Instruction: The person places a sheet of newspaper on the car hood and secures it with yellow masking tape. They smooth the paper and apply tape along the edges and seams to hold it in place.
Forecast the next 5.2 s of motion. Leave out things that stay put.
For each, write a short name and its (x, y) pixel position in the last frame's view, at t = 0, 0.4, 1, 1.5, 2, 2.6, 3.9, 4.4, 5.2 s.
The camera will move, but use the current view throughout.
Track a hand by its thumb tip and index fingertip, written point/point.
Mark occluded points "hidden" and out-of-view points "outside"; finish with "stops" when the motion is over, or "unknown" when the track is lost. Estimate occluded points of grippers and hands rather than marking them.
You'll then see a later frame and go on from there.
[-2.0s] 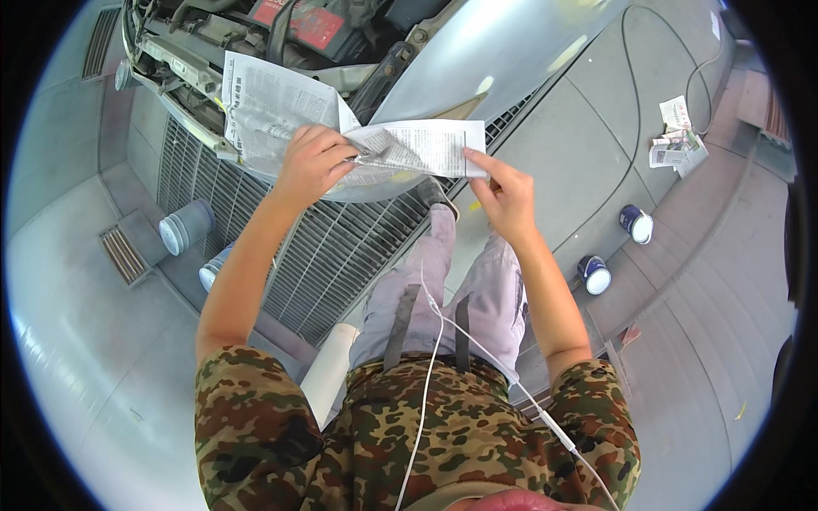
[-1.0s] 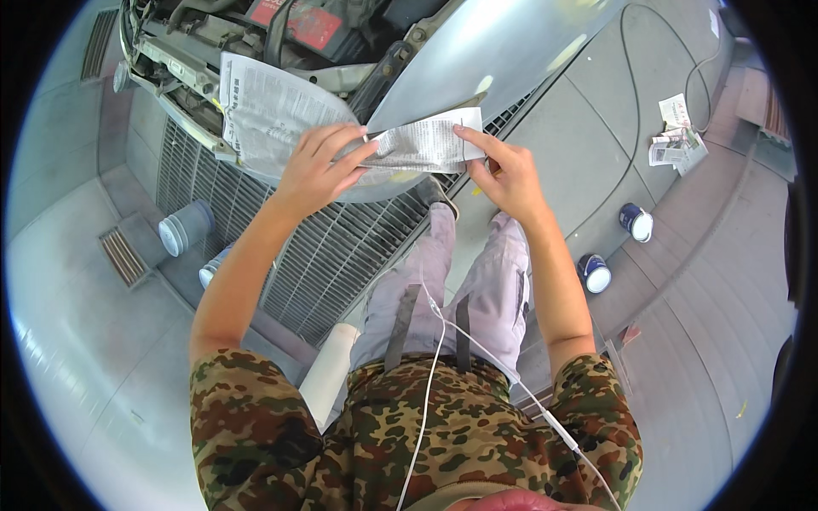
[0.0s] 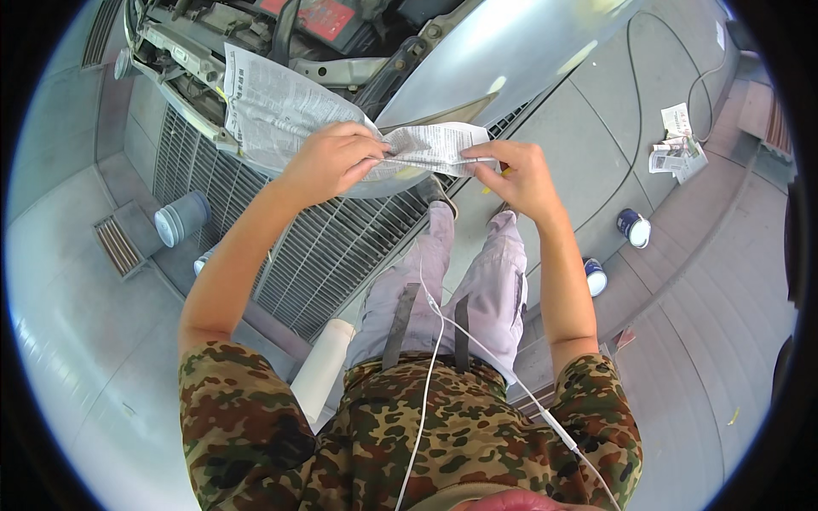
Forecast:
yellow masking tape roll: (504, 167) (487, 185) (491, 181) (495, 165) (499, 167) hidden hidden hidden hidden
left hand: (374, 165)/(379, 156) (375, 167)/(380, 150) (371, 174)/(380, 160) (365, 164)/(371, 151) (364, 139)/(353, 133) (361, 150)/(362, 136) (366, 156)/(372, 135) (377, 161)/(370, 142) (378, 145)/(369, 138)
right hand: (476, 164)/(467, 154) (470, 159)/(467, 151) (468, 152)/(470, 150) (478, 144)/(477, 115) (484, 141)/(479, 125) (433, 162)/(427, 140) (421, 150)/(421, 147) (416, 156)/(424, 150) (418, 148)/(430, 149)

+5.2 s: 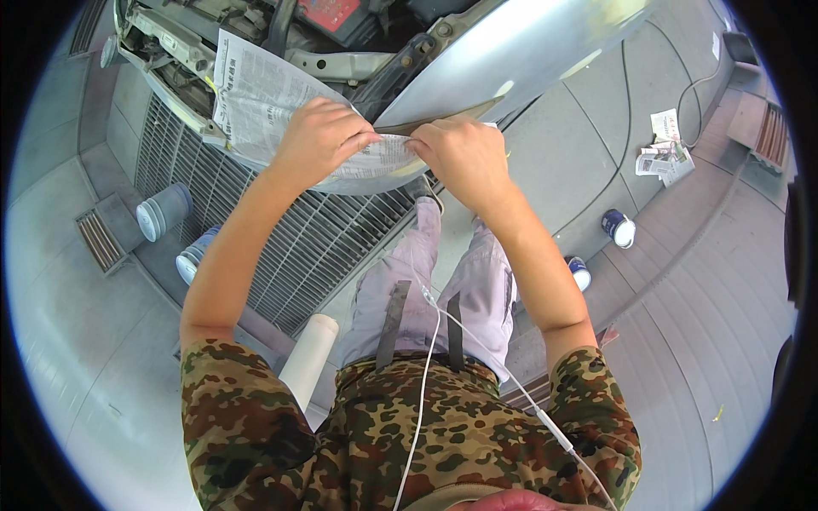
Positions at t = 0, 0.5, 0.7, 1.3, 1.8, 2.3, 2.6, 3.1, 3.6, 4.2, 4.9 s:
newspaper sheet: (327, 123) (326, 121) (325, 120) (331, 122) (332, 122) (326, 119) (328, 115) (313, 113) (308, 115) stops
left hand: (374, 141)/(365, 134) (365, 125)/(355, 117) (368, 120)/(356, 114) (441, 158)/(439, 128) (436, 136)/(435, 127) (416, 132)/(415, 120) (360, 146)/(353, 128) (370, 149)/(373, 123) (382, 153)/(376, 132) (372, 143)/(361, 132) (376, 145)/(365, 134)
right hand: (414, 146)/(427, 147) (424, 134)/(429, 122) (466, 159)/(467, 133) (481, 140)/(485, 108) (472, 131)/(475, 110) (478, 122)/(489, 107) (419, 155)/(418, 139) (402, 147)/(399, 131) (402, 143)/(403, 138) (401, 140)/(403, 135) (424, 149)/(422, 130)

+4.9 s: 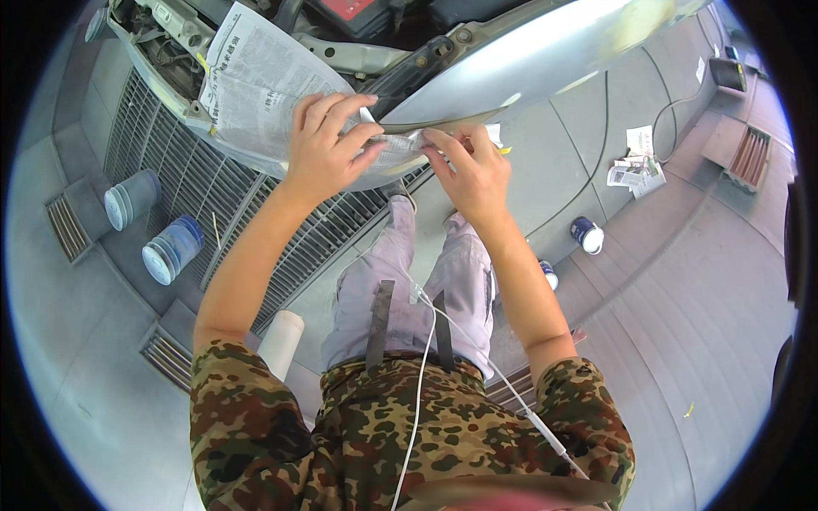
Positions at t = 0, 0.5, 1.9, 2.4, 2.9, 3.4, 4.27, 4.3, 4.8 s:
newspaper sheet: (307, 103) (305, 105) (293, 109) (290, 107) (285, 107) (279, 105) (282, 106) (281, 108) (280, 122)
left hand: (380, 145)/(372, 133) (374, 150)/(370, 132) (390, 142)/(373, 139) (360, 133)/(340, 136) (351, 125)/(327, 107) (350, 121)/(328, 104) (363, 134)/(349, 119) (364, 135)/(347, 119) (375, 132)/(333, 130)
right hand: (428, 153)/(431, 135) (405, 146)/(404, 135) (416, 137)/(412, 127) (408, 129)/(411, 126) (410, 118)/(417, 115) (366, 133)/(379, 132) (360, 122)/(376, 124) (359, 123)/(374, 125) (430, 147)/(442, 134)

